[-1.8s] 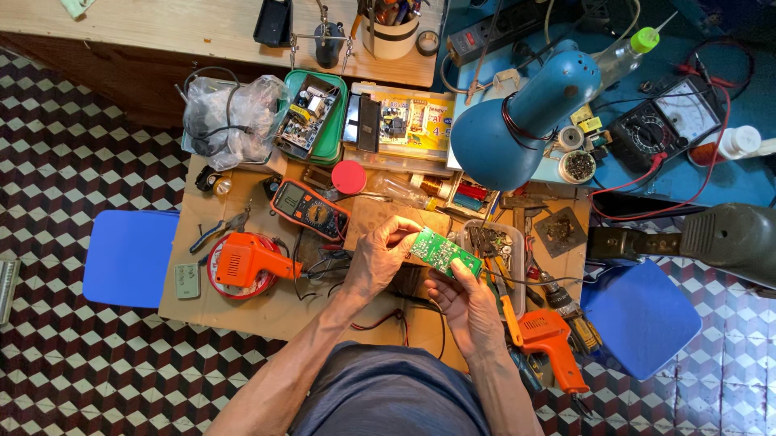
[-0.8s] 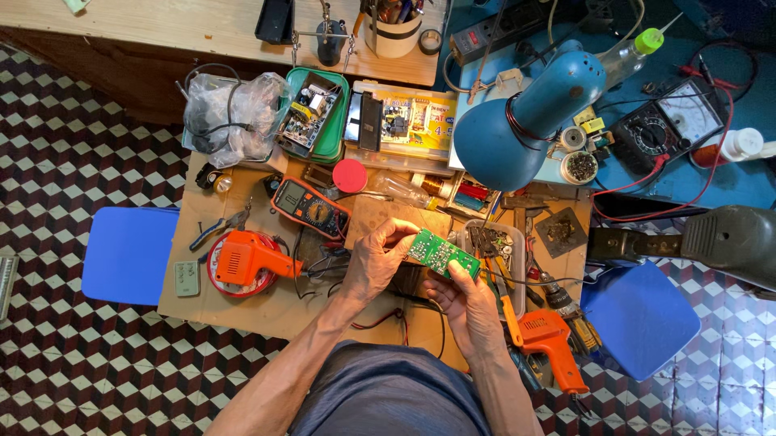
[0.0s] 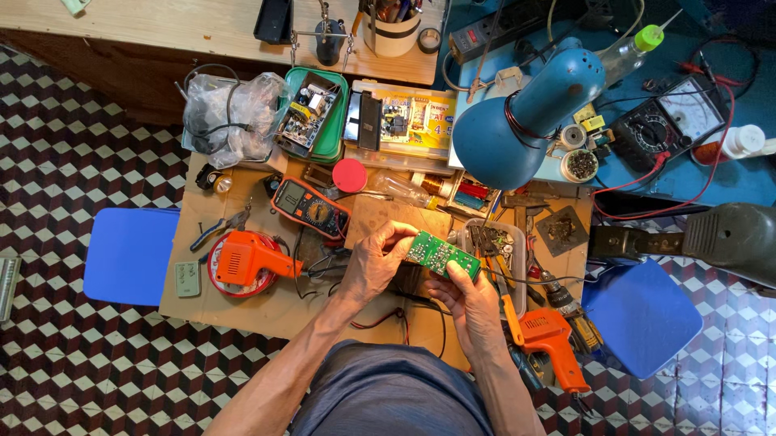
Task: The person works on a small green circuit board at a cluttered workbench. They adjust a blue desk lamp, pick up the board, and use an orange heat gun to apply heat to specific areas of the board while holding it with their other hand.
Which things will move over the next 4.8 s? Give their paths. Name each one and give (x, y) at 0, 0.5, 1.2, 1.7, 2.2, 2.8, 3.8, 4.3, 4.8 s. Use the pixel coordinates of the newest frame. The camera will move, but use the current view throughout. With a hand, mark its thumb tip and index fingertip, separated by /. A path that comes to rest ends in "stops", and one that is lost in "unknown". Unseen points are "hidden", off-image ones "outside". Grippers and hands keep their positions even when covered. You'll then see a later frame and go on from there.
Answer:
small green circuit board: (443, 256) (443, 259) (450, 260) (451, 260) (449, 262) (433, 241) (421, 228) stops
orange soldering heat gun: (550, 339) (550, 339) (550, 339) (550, 339) (550, 339) (550, 339) (550, 338) (633, 334) (619, 234)
right hand: (455, 267)/(448, 261) (453, 272)/(455, 256) (453, 274)/(457, 258) (451, 277)/(456, 258) (447, 276)/(453, 254) (445, 237)/(453, 210) (561, 362)/(586, 346) (579, 318)/(582, 313) (580, 226)/(583, 230)

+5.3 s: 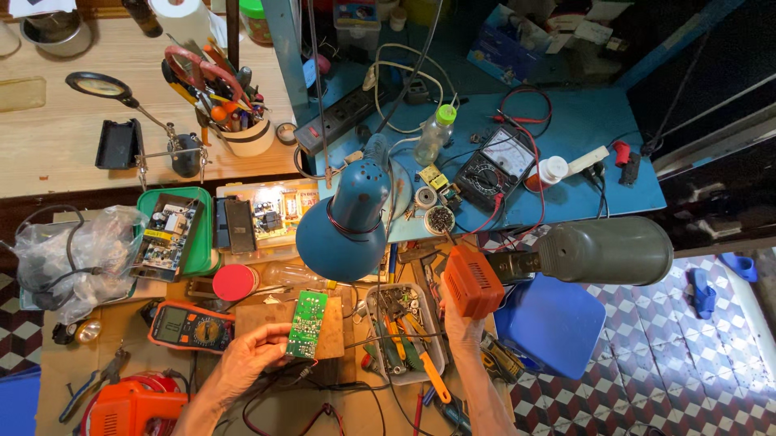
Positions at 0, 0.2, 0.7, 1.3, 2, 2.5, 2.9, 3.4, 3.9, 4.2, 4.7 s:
small green circuit board: (307, 325) (308, 322) (305, 323) (304, 322) (302, 321) (298, 323) (307, 314) stops
orange soldering heat gun: (473, 283) (478, 282) (478, 281) (482, 278) (483, 275) (482, 275) (493, 282) (387, 369) (372, 367) stops
right hand: (446, 279)/(450, 285) (447, 280)/(449, 287) (449, 281)/(448, 293) (448, 276)/(451, 284) (449, 274)/(451, 284) (448, 274)/(452, 275) (452, 282)/(459, 279) (347, 390)/(356, 381) (330, 392)/(342, 379) (327, 390)/(338, 378) (329, 388)/(336, 379)

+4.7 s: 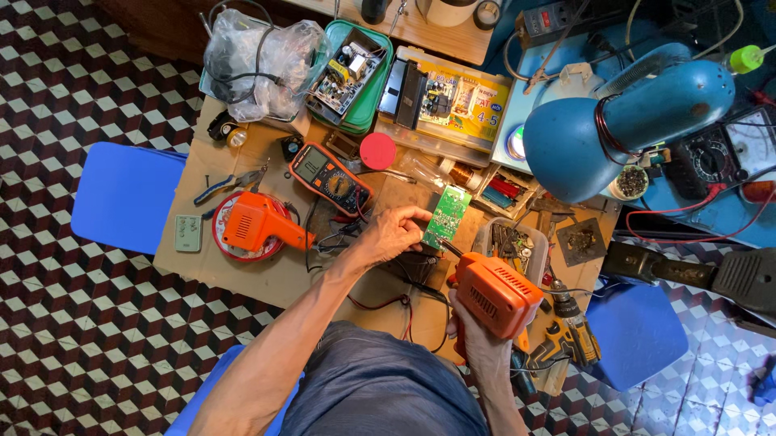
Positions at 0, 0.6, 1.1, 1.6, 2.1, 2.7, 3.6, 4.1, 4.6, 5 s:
left hand: (420, 234)/(432, 220) (420, 235)/(432, 220) (420, 237)/(432, 221) (417, 237)/(426, 219) (415, 237)/(412, 223) stops

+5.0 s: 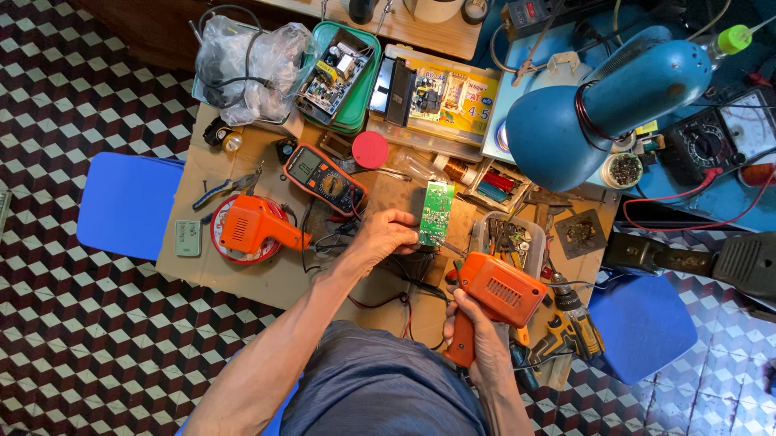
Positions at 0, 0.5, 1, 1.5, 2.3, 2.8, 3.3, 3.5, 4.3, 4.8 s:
right hand: (458, 294)/(458, 290) (458, 291)/(454, 286) (462, 287)/(453, 284) (461, 286)/(452, 283) (452, 289)/(450, 286) (449, 286)/(448, 285) stops

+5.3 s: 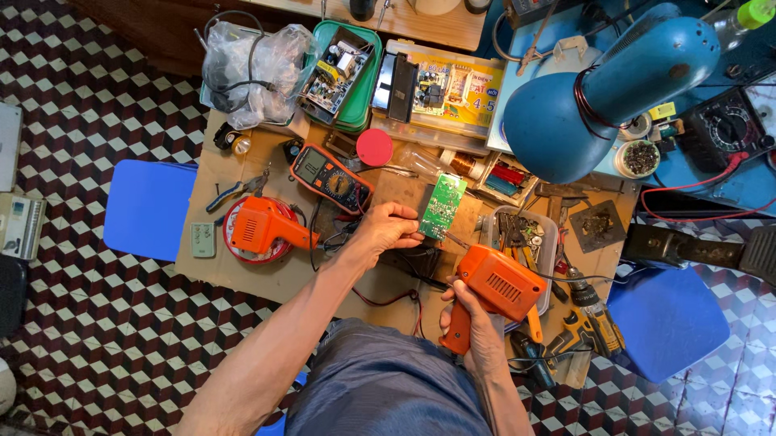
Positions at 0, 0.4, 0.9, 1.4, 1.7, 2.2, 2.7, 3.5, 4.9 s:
small green circuit board: (441, 206) (441, 206) (442, 207) (442, 206) (443, 205) (444, 207) (451, 204) (436, 203) (438, 232)
orange soldering heat gun: (497, 286) (503, 288) (499, 287) (496, 286) (496, 286) (508, 290) (531, 302) (540, 303) (507, 270)
left hand: (416, 224)/(414, 217) (415, 224)/(415, 217) (416, 223)/(415, 217) (416, 223)/(415, 217) (417, 221)/(416, 217) (415, 219)/(415, 215) (421, 213)/(419, 205) (413, 195)/(420, 185) (421, 205)/(422, 200)
right hand: (459, 285)/(454, 279) (469, 284)/(460, 278) (463, 285)/(455, 280) (459, 285)/(453, 279) (458, 284)/(453, 277) (472, 286)/(463, 280) (493, 295)/(480, 287) (501, 295)/(493, 286) (463, 270)/(470, 262)

